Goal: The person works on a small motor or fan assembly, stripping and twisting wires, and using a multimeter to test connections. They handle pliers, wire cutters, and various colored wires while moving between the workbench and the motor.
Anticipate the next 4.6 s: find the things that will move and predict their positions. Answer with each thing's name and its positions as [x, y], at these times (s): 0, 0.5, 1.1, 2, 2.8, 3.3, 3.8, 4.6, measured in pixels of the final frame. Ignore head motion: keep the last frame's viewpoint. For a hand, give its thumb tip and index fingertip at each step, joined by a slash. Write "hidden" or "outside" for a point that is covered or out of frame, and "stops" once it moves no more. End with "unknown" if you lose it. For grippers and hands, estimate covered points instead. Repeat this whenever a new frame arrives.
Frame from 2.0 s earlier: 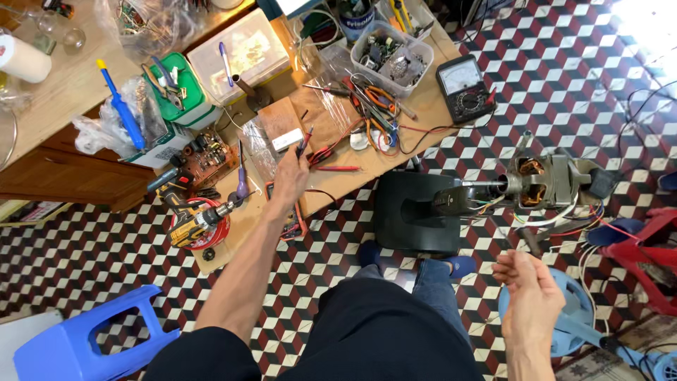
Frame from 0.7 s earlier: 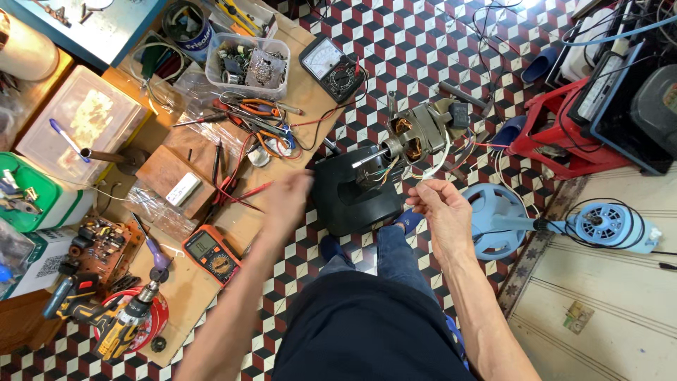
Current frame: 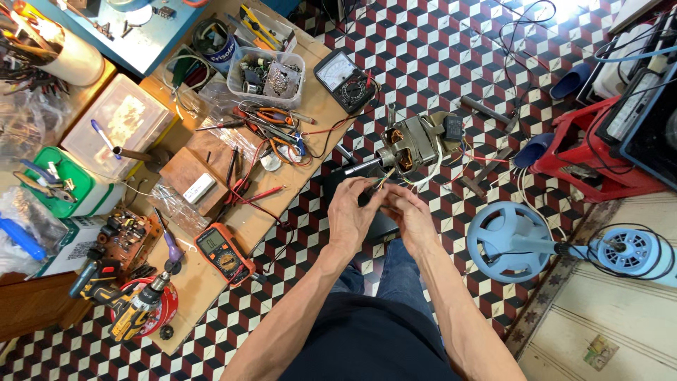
thin motor lead wires: [383, 182] [386, 181] [390, 177] [394, 183] [406, 175] [412, 190] hidden hidden
left hand: [381, 193]/[373, 181] [380, 195]/[380, 189] [385, 190]/[379, 182] [382, 186]/[387, 187] [402, 184]/[400, 183] [349, 194]/[353, 191] [214, 160]/[212, 156] [300, 181]/[300, 179]
right hand: [393, 198]/[386, 187] [393, 192]/[387, 185] [394, 198]/[391, 194] [410, 197]/[400, 195] [406, 196]/[403, 201] [415, 205]/[417, 213] [410, 192]/[412, 196] [408, 193]/[403, 191]

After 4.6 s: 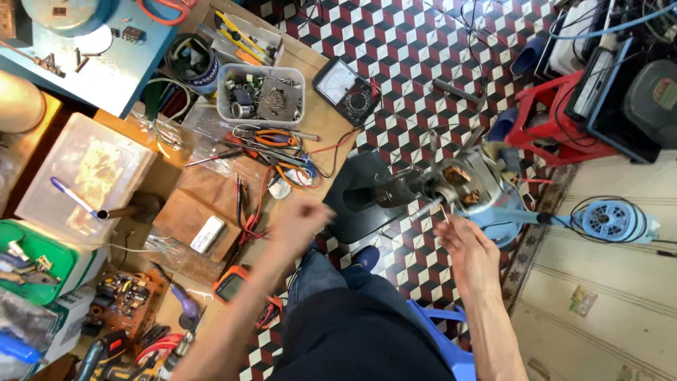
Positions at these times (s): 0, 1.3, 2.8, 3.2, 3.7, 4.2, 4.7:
thin motor lead wires: hidden [421, 192] [451, 188] [461, 174] [439, 202] hidden hidden
left hand: [322, 211]/[320, 208] [436, 208]/[432, 207] [458, 208]/[461, 207] [460, 192]/[459, 190] [420, 225]/[428, 222] [217, 289]/[216, 278] [151, 234]/[144, 235]
right hand: [461, 222]/[450, 218] [461, 240]/[456, 231] [466, 211]/[463, 210] [484, 224]/[479, 215] [438, 259]/[433, 251] [272, 290]/[269, 284] [222, 190]/[230, 188]

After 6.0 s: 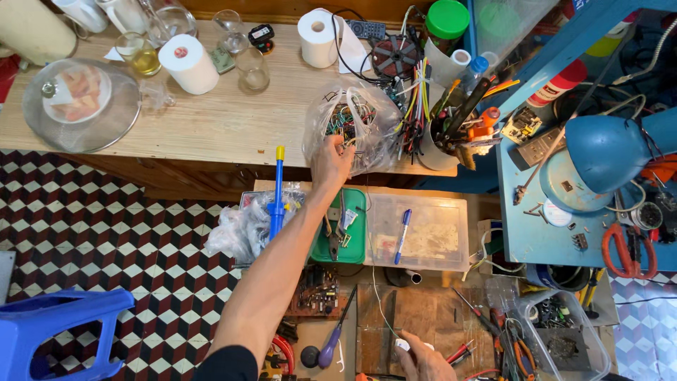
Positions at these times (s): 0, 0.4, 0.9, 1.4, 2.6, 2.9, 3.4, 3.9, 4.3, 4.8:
white wire: hidden hidden hidden hidden hidden hidden [371, 120] [400, 242] [375, 243] [378, 291]
clear plastic bag of scrap wires: [354, 124] [355, 124] [352, 125] [338, 131] [344, 131] [341, 138] [344, 144] stops
short orange wire piece: hidden [348, 138] [289, 145] hidden hidden hidden hidden hidden hidden hidden
left hand: [353, 148]/[340, 141] [344, 122]/[340, 125] [297, 145]/[303, 144] [322, 177]/[325, 177] [311, 150]/[308, 146] [297, 145]/[290, 129] [302, 150]/[290, 126] [333, 180]/[326, 164] [375, 195]/[376, 203] [354, 218]/[356, 225]
right hand: [401, 351]/[403, 329] [403, 355]/[407, 337] [389, 331]/[391, 313] [361, 145]/[354, 123] [320, 175]/[309, 167] [335, 137]/[334, 130] [379, 128]/[378, 125] [415, 183]/[401, 186] [386, 282]/[381, 278] unknown

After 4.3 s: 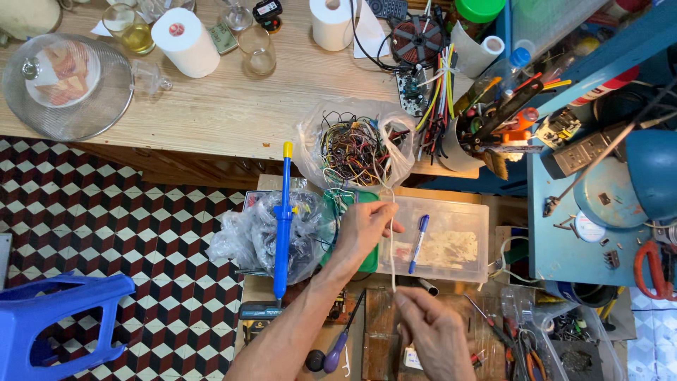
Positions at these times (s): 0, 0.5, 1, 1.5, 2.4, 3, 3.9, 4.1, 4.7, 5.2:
white wire: [392, 259] [393, 306] [393, 310] [374, 301] [413, 341] [403, 345] [412, 346] [414, 353] [416, 346] [426, 350]
left hand: [395, 206]/[395, 212] [369, 227]/[370, 233] [345, 227]/[347, 223] [352, 238]/[350, 228] [420, 348]/[420, 347] [417, 361]/[416, 362] [413, 353]/[412, 355] [413, 360]/[410, 359] [413, 352]/[412, 351] [415, 358]/[419, 355]

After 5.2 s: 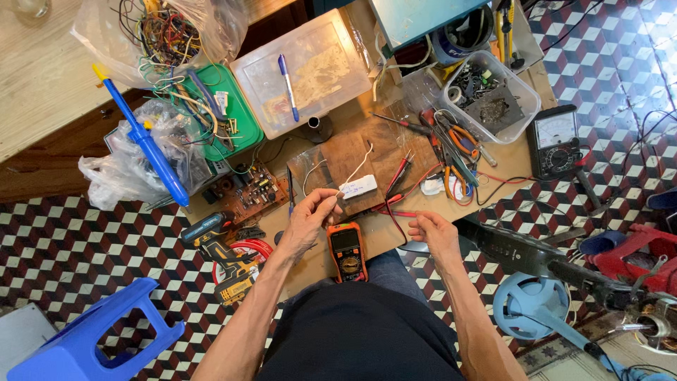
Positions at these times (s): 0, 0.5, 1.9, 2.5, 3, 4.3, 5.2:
white wire: [343, 188] [316, 184] [335, 191] [383, 245] [577, 333] [664, 280] [676, 308]
left hand: [332, 200]/[341, 196] [312, 189]/[322, 184] [321, 204]/[329, 203] [365, 248]/[367, 251] [555, 333]/[545, 330] [632, 276]/[620, 271] [647, 310]/[634, 298]
right hand: [422, 217]/[416, 214] [428, 226]/[426, 221] [379, 154]/[368, 153] [460, 207]/[442, 198] outside/[660, 340] outside outside

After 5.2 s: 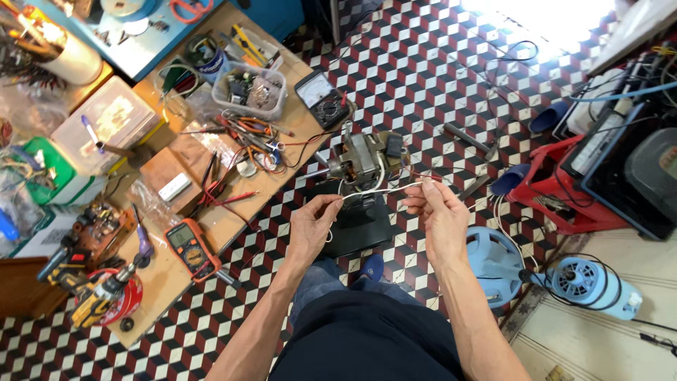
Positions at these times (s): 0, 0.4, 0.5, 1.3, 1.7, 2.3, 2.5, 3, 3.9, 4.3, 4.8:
white wire: [358, 194] [223, 238] [184, 245] [103, 202] [107, 188] [118, 178] [128, 175] [144, 172] [146, 177] [152, 177] [144, 174]
orange-handled cutting pliers: [257, 127] [257, 127] [257, 127] [257, 127] [257, 127] [257, 127] [257, 129] [242, 129] [237, 170] [171, 168] [129, 170]
left hand: [338, 204]/[340, 202] [221, 252]/[230, 244] [185, 259]/[194, 250] [105, 216]/[115, 210] [103, 199]/[115, 195] [115, 187]/[124, 184] [123, 184]/[133, 183] [139, 179]/[151, 179] [140, 185]/[153, 183] [146, 182]/[157, 178] [139, 181]/[148, 176]
right hand: [427, 184]/[415, 184] [323, 241]/[315, 240] [288, 255]/[283, 254] [230, 219]/[234, 222] [273, 182]/[277, 184] [289, 143]/[296, 146] [277, 139]/[279, 129] [265, 142]/[267, 136] [255, 171]/[262, 168] [202, 179]/[210, 178] [167, 183]/[165, 174]

